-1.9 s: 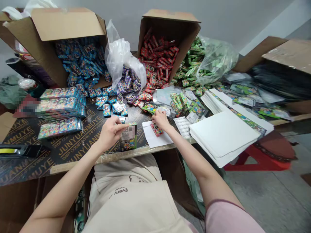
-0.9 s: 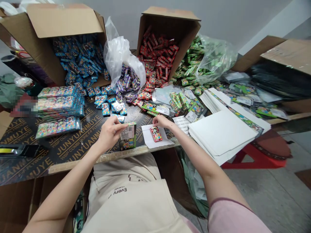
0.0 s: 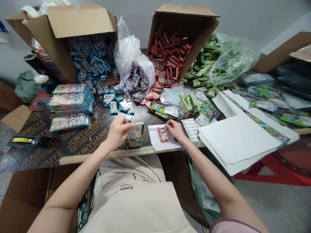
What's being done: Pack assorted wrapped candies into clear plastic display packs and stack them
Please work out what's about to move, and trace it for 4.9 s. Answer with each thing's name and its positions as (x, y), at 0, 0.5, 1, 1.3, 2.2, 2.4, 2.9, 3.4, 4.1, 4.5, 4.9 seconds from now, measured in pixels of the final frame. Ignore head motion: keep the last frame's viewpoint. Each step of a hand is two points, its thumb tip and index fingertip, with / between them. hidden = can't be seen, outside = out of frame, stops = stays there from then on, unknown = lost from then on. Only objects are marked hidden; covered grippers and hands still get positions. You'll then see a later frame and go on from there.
filled clear candy display pack: (135, 135) (132, 137) (132, 136) (126, 132) (117, 132) (113, 138) (123, 134) (122, 139) stops
left hand: (132, 126)/(137, 125) (130, 128)/(130, 129) (129, 126)/(132, 124) (116, 124)/(118, 120) (131, 141)/(134, 130) (122, 145)/(125, 133) (125, 125)/(124, 120) (124, 125)/(123, 125) (124, 129)/(129, 129) (125, 130)/(124, 132) (129, 130)/(126, 128)
right hand: (168, 125)/(165, 126) (130, 124)/(136, 124) (146, 110)/(145, 107) (163, 123)/(161, 123) (161, 128)/(161, 130) (163, 124)/(161, 124) (133, 126)/(134, 116) (129, 124)/(133, 114) (137, 118)/(138, 118) (122, 127)/(129, 129) (125, 125)/(128, 119)

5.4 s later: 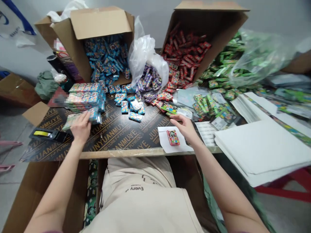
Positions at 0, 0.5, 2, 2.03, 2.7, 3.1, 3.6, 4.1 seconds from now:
red wrapped candy: (173, 137) (172, 135) (204, 139) (204, 139) (204, 139) (192, 137) (180, 135) (179, 136)
white sticker sheet: (173, 141) (173, 141) (172, 136) (172, 136) (179, 154) (172, 144) (179, 140) (179, 140)
left hand: (91, 120)/(92, 112) (135, 128)/(134, 122) (157, 140)/(153, 132) (157, 140)/(153, 133) (155, 136)/(152, 137) (155, 132)/(152, 132) (169, 130)/(167, 130) (158, 128)/(154, 121)
right hand: (171, 119)/(170, 118) (168, 139)/(170, 127) (171, 140)/(169, 131) (171, 140)/(169, 131) (174, 136)/(172, 138) (184, 133)/(190, 125) (177, 140)/(174, 131) (186, 117)/(179, 110)

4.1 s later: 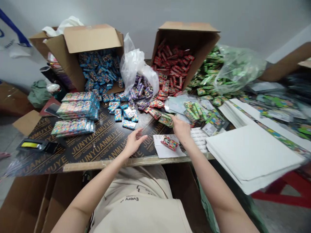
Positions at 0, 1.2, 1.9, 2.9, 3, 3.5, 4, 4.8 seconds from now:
clear display pack with green card: (170, 120) (118, 142) (122, 157) (135, 138) (135, 140) (130, 144) (132, 145) (110, 147)
left hand: (148, 136)/(145, 128) (119, 134)/(127, 129) (130, 150)/(134, 146) (132, 146)/(133, 142) (132, 140)/(133, 135) (129, 136)/(130, 133) (132, 136)/(132, 137) (97, 141)/(94, 137)
right hand: (176, 123)/(169, 117) (129, 124)/(136, 123) (129, 143)/(130, 134) (137, 130)/(139, 122) (139, 125)/(141, 124) (139, 130)/(139, 129) (139, 134)/(138, 135) (119, 121)/(115, 107)

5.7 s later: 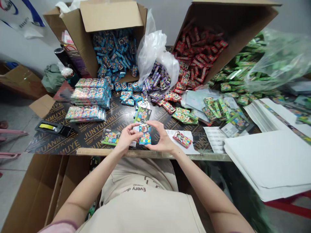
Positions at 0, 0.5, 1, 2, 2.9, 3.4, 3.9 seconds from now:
clear display pack with green card: (118, 138) (124, 138) (128, 137) (124, 138) stops
purple wrapped candy: hidden hidden hidden (138, 122) (140, 129) (143, 130) (143, 136)
left hand: (143, 133)/(140, 125) (128, 146)/(134, 127) (131, 146)/(135, 123) (136, 122)/(137, 125) (145, 132)/(140, 123) (141, 132)/(137, 127) (144, 134)/(142, 132)
right hand: (146, 143)/(146, 124) (146, 143)/(150, 127) (144, 149)/(145, 127) (141, 135)/(136, 127) (141, 147)/(143, 123) (147, 137)/(152, 118) (142, 141)/(143, 123)

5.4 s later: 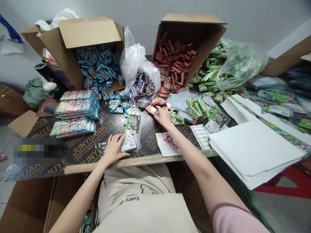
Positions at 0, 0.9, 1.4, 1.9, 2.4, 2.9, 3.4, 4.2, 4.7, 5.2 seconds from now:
clear display pack with green card: (119, 146) (119, 145) (125, 143) (119, 145) (119, 145) (125, 142) (136, 141) (140, 143) stops
red wrapped candy: (153, 110) (142, 136) (139, 139) hidden hidden hidden hidden hidden hidden hidden
green wrapped candy: hidden hidden (179, 122) (148, 129) (142, 137) (137, 137) hidden hidden hidden hidden
left hand: (128, 153)/(126, 133) (125, 153)/(125, 134) (126, 150)/(124, 130) (138, 148)/(134, 132) (133, 149)/(128, 133) (126, 151)/(122, 129) (128, 125)/(133, 127) (138, 127)/(137, 126) (136, 132)/(141, 130) (137, 130)/(142, 130)
right hand: (155, 113)/(156, 106) (144, 142)/(142, 128) (141, 144)/(143, 126) (153, 131)/(150, 128) (142, 145)/(142, 128) (140, 144)/(142, 121) (144, 121)/(146, 118) (144, 125)/(145, 124) (172, 122)/(171, 120) (178, 134)/(175, 137)

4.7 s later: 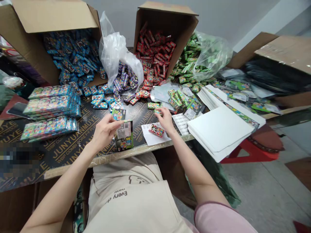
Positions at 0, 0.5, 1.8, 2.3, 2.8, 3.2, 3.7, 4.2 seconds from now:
clear display pack with green card: (124, 135) (123, 135) (122, 135) (105, 130) (105, 125) (117, 135) stops
left hand: (118, 125)/(124, 122) (119, 123)/(124, 122) (121, 121)/(121, 122) (114, 144)/(124, 131) (113, 124)/(112, 120) (116, 124)/(115, 121) (117, 128)/(115, 130) (114, 128)/(119, 126)
right hand: (154, 113)/(153, 110) (161, 124)/(159, 127) (120, 115)/(120, 111) (142, 124)/(140, 125) (140, 118)/(141, 114) (117, 117)/(119, 110) (123, 124)/(123, 119) (122, 114)/(126, 115)

